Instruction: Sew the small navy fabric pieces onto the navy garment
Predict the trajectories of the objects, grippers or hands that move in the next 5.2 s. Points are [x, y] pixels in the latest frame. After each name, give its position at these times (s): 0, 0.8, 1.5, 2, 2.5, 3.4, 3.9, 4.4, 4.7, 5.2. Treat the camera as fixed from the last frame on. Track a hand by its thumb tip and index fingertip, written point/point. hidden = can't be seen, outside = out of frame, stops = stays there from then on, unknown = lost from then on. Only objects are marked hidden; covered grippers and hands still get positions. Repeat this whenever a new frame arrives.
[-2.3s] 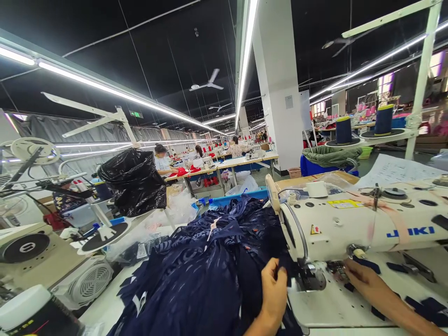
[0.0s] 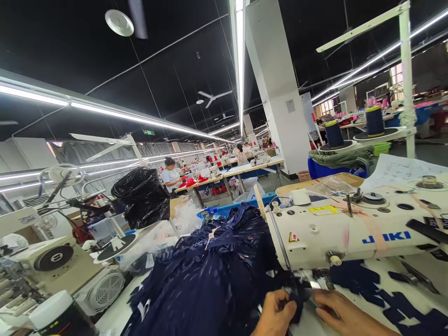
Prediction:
small navy fabric piece: [297, 304] [290, 296] [293, 302] [295, 303] [295, 302] [297, 303] [301, 306] [297, 304] stops
left hand: [301, 302]/[292, 316] [287, 284]/[283, 303] [291, 294]/[286, 313] [295, 300]/[291, 313] [296, 299]/[290, 313] [297, 299]/[293, 316] [299, 305]/[294, 317] [299, 300]/[294, 316] [299, 300]/[291, 314] [298, 299]/[291, 314]
right hand: [314, 310]/[326, 322] [319, 307]/[331, 312] [316, 309]/[333, 316] stops

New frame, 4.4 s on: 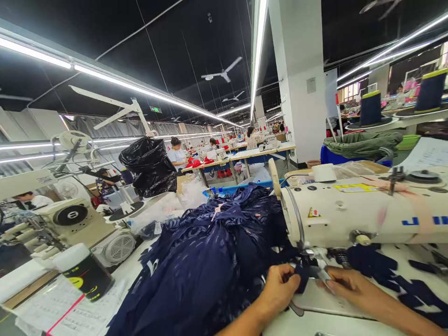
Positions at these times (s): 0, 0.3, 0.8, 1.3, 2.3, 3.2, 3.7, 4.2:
small navy fabric piece: [302, 277] [303, 277] [303, 278] [299, 276] [295, 267] [299, 271] [302, 274] [301, 276]
left hand: [305, 274]/[298, 288] [306, 274]/[294, 285] [305, 273]/[295, 286] [298, 268]/[291, 284] [295, 260]/[293, 273] unknown
right hand: [321, 280]/[335, 294] [321, 280]/[340, 289] [320, 278]/[340, 288] [322, 279]/[340, 288] [322, 275]/[340, 282] [325, 277]/[342, 281] [319, 278]/[326, 297] [323, 279]/[306, 275]

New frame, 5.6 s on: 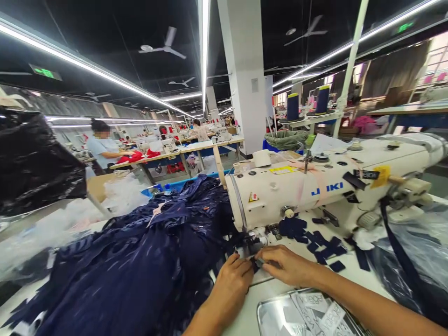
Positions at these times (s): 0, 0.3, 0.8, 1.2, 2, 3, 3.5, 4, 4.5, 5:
small navy fabric piece: [254, 266] [256, 261] [256, 261] [251, 260] [244, 257] [242, 258] [249, 259] [250, 261] [250, 263] [252, 265]
metal thread snips: [258, 261] [262, 246] [259, 253] [261, 244] hidden hidden [255, 251] [254, 254] stops
left hand: [250, 273]/[257, 274] [250, 271]/[258, 275] [251, 271]/[259, 274] [239, 261]/[246, 263] [248, 260]/[245, 273] [241, 257]/[243, 258] [245, 257]/[248, 259] [247, 256]/[252, 264] [248, 257]/[252, 264] [249, 259]/[251, 268]
right hand: [262, 263]/[273, 271] [262, 250]/[273, 260] [260, 256]/[252, 248] [261, 244]/[260, 258] [260, 276]/[257, 282] [260, 272]/[253, 276] [256, 255]/[262, 263] [255, 255]/[248, 249] [255, 258]/[247, 249] [256, 261]/[246, 254]

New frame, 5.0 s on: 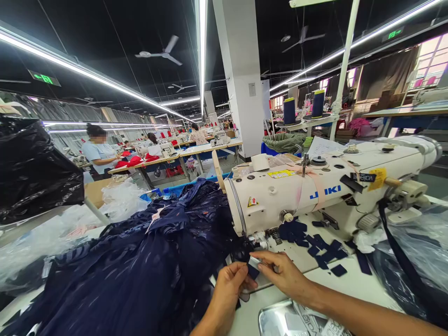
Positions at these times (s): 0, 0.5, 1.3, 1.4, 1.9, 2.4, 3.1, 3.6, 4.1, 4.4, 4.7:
small navy fabric piece: [253, 272] [253, 277] [249, 266] [248, 266] [245, 265] [248, 267] [249, 275] [248, 269] [247, 270] [254, 266] [257, 265]
metal thread snips: [255, 262] [256, 268] [257, 259] [256, 260] [255, 266] [257, 266] [258, 275] [258, 262] [267, 256] hidden hidden
left hand: [250, 265]/[252, 274] [252, 267]/[253, 277] [246, 261]/[249, 269] [245, 261]/[249, 269] [243, 261]/[245, 267] [245, 263]/[246, 266] [250, 267]/[251, 271] [246, 264]/[245, 266] [244, 263]/[243, 260] [253, 269]/[251, 261] [256, 274]/[254, 258]
right hand: [257, 267]/[246, 259] [258, 270]/[247, 265] [256, 262]/[248, 254] [256, 262]/[248, 254] [255, 267]/[248, 261] [258, 269]/[247, 260] [260, 276]/[247, 276] [261, 268]/[252, 260] [268, 259]/[261, 258] [259, 271]/[258, 271] [260, 271]/[260, 268]

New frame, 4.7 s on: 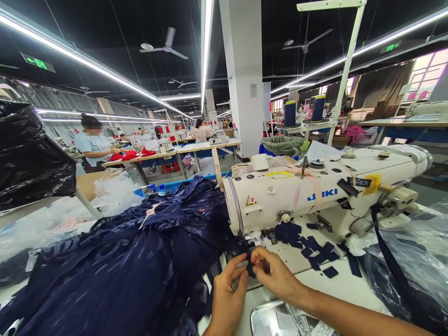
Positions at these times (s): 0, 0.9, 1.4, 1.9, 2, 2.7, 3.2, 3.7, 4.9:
small navy fabric piece: [251, 265] [250, 261] [247, 265] [249, 275] [244, 276] [248, 264] [251, 267] [252, 269] [251, 272]
left hand: [250, 273]/[249, 257] [251, 273]/[250, 260] [246, 268]/[243, 259] [245, 281]/[247, 267] [243, 279]/[243, 265] [244, 268]/[248, 275] [247, 270]/[249, 284] [245, 271]/[249, 283] [247, 268]/[247, 280]
right hand: [254, 271]/[255, 268] [258, 273]/[256, 288] [254, 266]/[249, 271] [257, 289]/[257, 306] [256, 287]/[253, 301] [250, 262]/[253, 271] [254, 273]/[252, 270] [253, 275]/[251, 272] [255, 268]/[253, 277]

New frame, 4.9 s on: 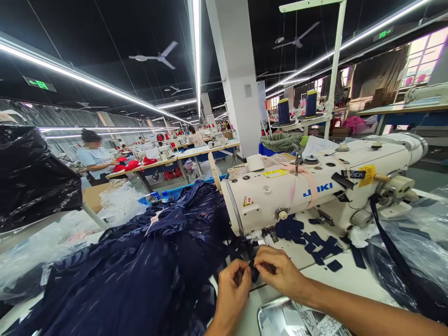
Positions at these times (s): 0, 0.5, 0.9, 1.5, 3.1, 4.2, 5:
small navy fabric piece: [254, 271] [255, 277] [250, 286] [239, 262] [249, 317] [244, 267] [245, 269]
left hand: [250, 268]/[252, 279] [250, 278]/[256, 284] [252, 288]/[258, 293] [236, 262]/[237, 271] [256, 323]/[256, 333] [244, 267]/[242, 276] [243, 267]/[242, 276]
right hand: [258, 267]/[257, 275] [253, 274]/[257, 281] [250, 285]/[263, 288] unknown

